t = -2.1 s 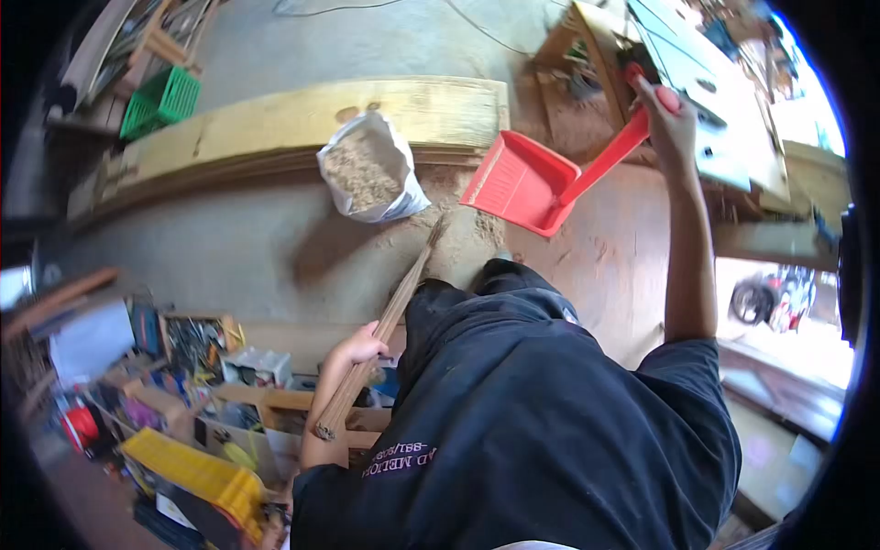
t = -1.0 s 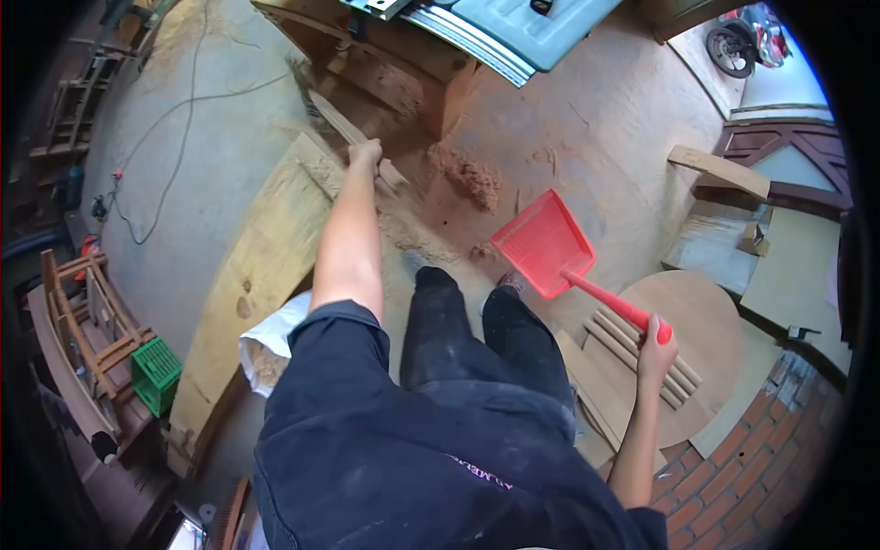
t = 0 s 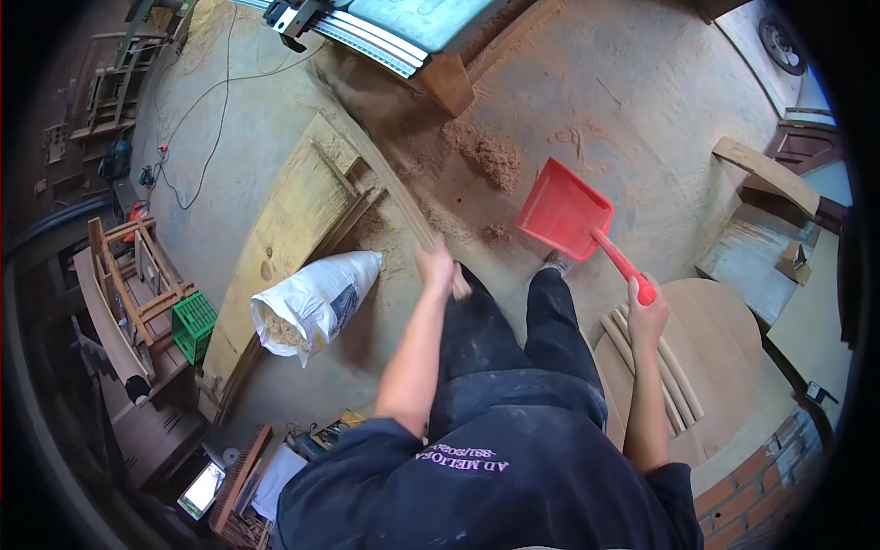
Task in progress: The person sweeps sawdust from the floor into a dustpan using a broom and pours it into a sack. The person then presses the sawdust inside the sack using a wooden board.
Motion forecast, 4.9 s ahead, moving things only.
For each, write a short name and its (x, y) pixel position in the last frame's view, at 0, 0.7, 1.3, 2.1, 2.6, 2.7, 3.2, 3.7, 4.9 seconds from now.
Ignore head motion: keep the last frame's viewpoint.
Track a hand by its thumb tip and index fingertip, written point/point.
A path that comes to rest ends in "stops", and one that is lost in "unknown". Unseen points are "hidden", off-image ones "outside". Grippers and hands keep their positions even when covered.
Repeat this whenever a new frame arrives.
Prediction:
straw stick broom: (381, 172) (388, 166) (367, 163) (441, 241) (408, 260) (400, 265) (405, 218) (471, 279) (510, 314)
red long-handled dustpan: (572, 214) (522, 229) (555, 210) (521, 198) (511, 193) (517, 197) (524, 192) (534, 200) (520, 212)
left hand: (439, 232)/(434, 237) (430, 198)/(423, 200) (422, 217)/(410, 211) (445, 338)/(424, 311) (410, 322)/(406, 312) (404, 325)/(400, 314) (416, 247)/(402, 226) (452, 359)/(443, 315) (523, 379)/(501, 344)
right hand: (636, 279)/(645, 275) (617, 292)/(623, 291) (632, 289)/(639, 285) (561, 225)/(574, 224) (547, 228)/(559, 226) (553, 231)/(566, 230) (554, 204)/(565, 205) (554, 200)/(560, 206) (534, 203)/(546, 201)

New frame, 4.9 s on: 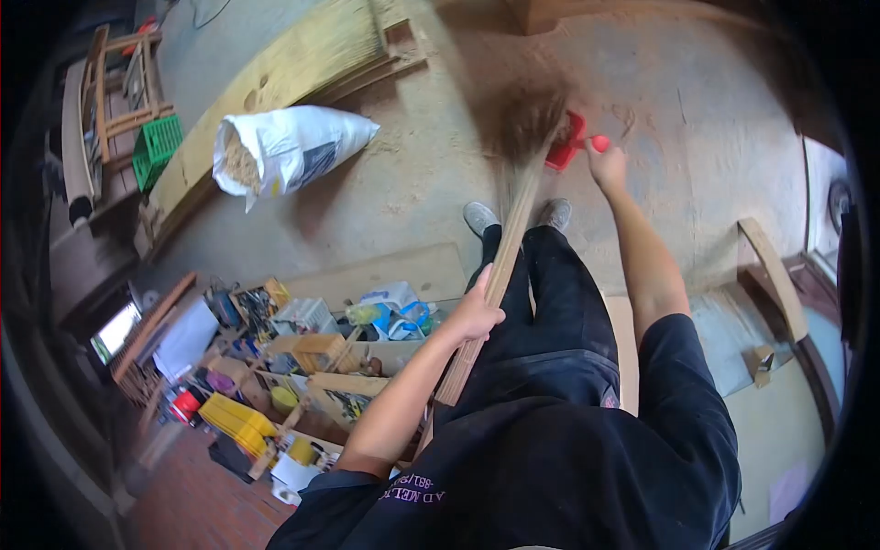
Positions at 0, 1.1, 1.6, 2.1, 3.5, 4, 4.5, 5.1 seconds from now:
straw stick broom: (514, 234) (474, 219) (509, 181) (467, 168) (540, 127) (471, 49) (506, 53) (480, 13)
red long-handled dustpan: (565, 142) (592, 144) (587, 148) (589, 145) (637, 127) (605, 100) (613, 102) (616, 101)
left hand: (498, 315)/(487, 263) (521, 258)/(492, 241) (538, 230)/(508, 206) (504, 206)/(468, 185) (570, 190)/(538, 167) (472, 7)/outside (532, 70)/(535, 87) (498, 37)/(491, 57)
right hand: (586, 140)/(596, 146) (625, 166)/(634, 166) (622, 163)/(629, 157) (643, 158)/(649, 156) (662, 165)/(666, 160) (654, 159)/(660, 155) stops

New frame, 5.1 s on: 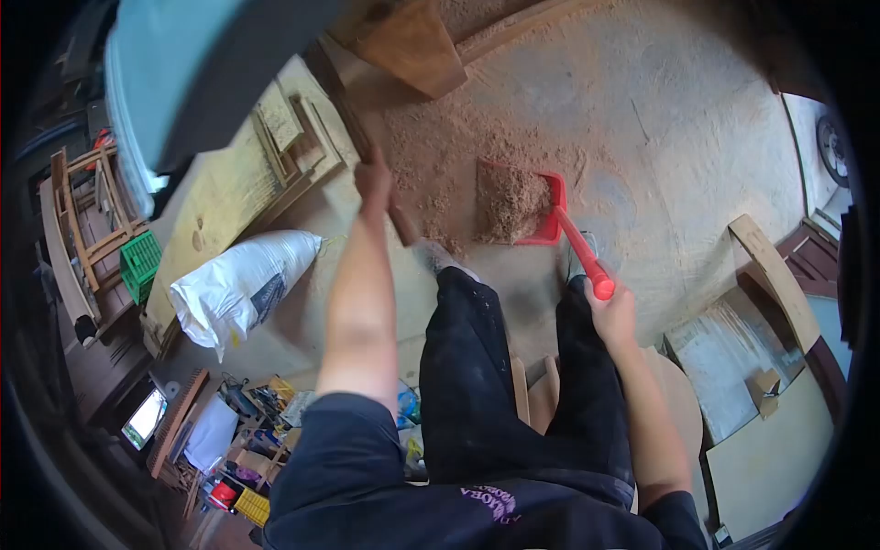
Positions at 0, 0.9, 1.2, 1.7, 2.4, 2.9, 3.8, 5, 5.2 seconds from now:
straw stick broom: (351, 124) (400, 340) (370, 328) (480, 359) (526, 439) (452, 452) (551, 460) (362, 481) (341, 498)
red long-handled dustpan: (529, 208) (563, 245) (549, 252) (533, 263) (559, 274) (565, 274) (587, 271) (259, 507) (205, 496)
left hand: (378, 150)/(382, 172) (467, 408)/(484, 428) (429, 363)/(446, 378) (523, 406)/(515, 409) (530, 513)/(517, 498) (476, 504)/(471, 498) (538, 547)/(528, 524) (389, 497)/(398, 501) (369, 513)/(379, 519)
right hand: (590, 282)/(601, 264) (599, 291)/(608, 268) (589, 292)/(600, 278) (576, 283)/(587, 268) (574, 272)/(594, 265) (583, 281)/(592, 263) (592, 271)/(599, 259) unknown

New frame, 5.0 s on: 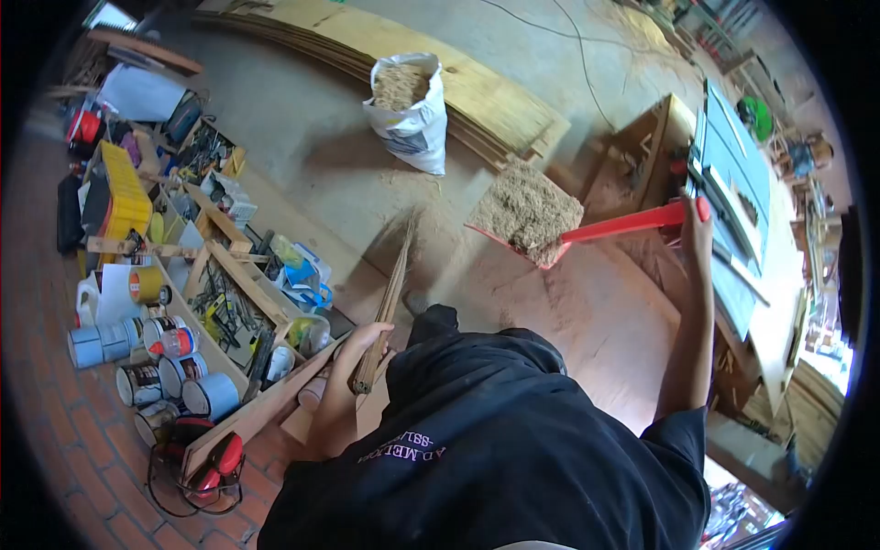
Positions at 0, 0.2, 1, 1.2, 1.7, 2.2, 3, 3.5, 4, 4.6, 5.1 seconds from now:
straw stick broom: (393, 291) (376, 280) (369, 221) (377, 212) (398, 211) (396, 222) (391, 216) (392, 220) (397, 228) (402, 221) (406, 222)
red long-handled dustpan: (536, 220) (489, 144) (435, 46) (432, 42) (422, 43) (418, 47) (406, 37) (405, 30) (398, 25) (406, 26) (406, 27)
left hand: (390, 326)/(387, 337) (376, 316)/(372, 331) (400, 254)/(403, 267) (407, 243)/(411, 256) (432, 249)/(438, 257) (434, 250)/(439, 265) (433, 247)/(439, 259) (433, 250)/(435, 265) (435, 261)/(440, 273) (434, 249)/(435, 264) (440, 244)/(442, 258)
right hand: (685, 190)/(675, 202) (670, 56)/(660, 77) outside outside outside outside outside (293, 5)/(299, 5) (291, 13)/(296, 10) (278, 36)/(283, 32) (267, 48)/(270, 45)

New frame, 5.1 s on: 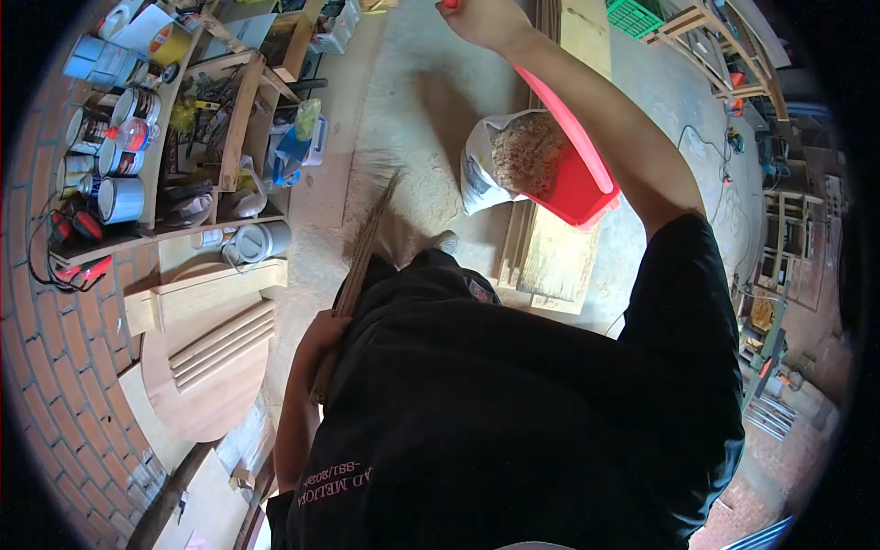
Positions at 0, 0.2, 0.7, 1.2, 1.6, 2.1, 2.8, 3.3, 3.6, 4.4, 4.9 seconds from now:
straw stick broom: (357, 268) (358, 267) (365, 265) (345, 229) (353, 143) (347, 297) (342, 191) (350, 366) (342, 370) (337, 425) (275, 365)
red long-handled dustpan: (572, 179) (568, 174) (582, 169) (580, 271) (450, 336) (373, 422) (355, 432) (322, 425) (332, 436) (335, 452) (346, 443)
left hand: (351, 319)/(345, 321) (353, 319)/(347, 321) (354, 315)/(348, 316) (334, 264)/(329, 267) (342, 185)/(337, 171) (312, 327)/(318, 302) (331, 216)/(327, 215) (322, 381)/(329, 361) (281, 386)/(293, 360) (318, 447)/(325, 431) (279, 381)/(277, 379)
right hand: (451, 3)/(462, 2) outside outside (786, 212)/(777, 225) (531, 481)/(527, 480) (398, 494)/(385, 494) (331, 502)/(317, 496) (317, 494)/(307, 491) (329, 490)/(321, 487) (328, 500)/(323, 497) (335, 488)/(332, 485)

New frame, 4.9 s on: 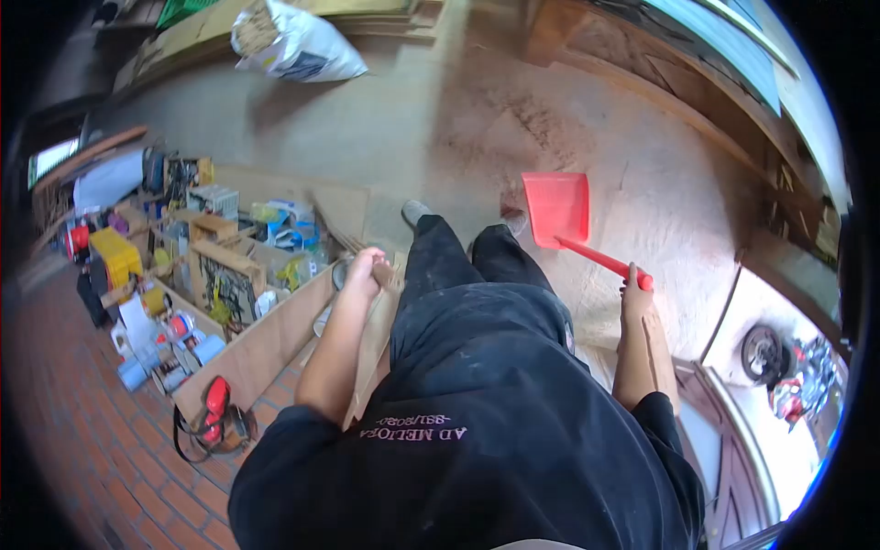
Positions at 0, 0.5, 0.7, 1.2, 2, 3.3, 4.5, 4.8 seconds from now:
straw stick broom: (352, 245) (530, 161) (495, 146) (472, 6) (452, 60) (405, 13) outside (368, 50)
red long-handled dustpan: (558, 214) (582, 231) (591, 246) (570, 215) (500, 190) (484, 190) (509, 189) (507, 218)
left hand: (383, 251)/(380, 253) (559, 202)/(555, 202) (507, 201)/(501, 203) (465, 47)/(460, 26) (457, 101)/(448, 118) (373, 52)/(362, 58) (379, 46)/(371, 55) (327, 104)/(324, 111)
right hand: (632, 265)/(630, 269) (629, 290)/(630, 294) (628, 293)/(628, 300) (599, 300)/(593, 305) (532, 298)/(521, 301) (507, 275)/(507, 281) (529, 281)/(529, 286) (523, 288)/(521, 293)

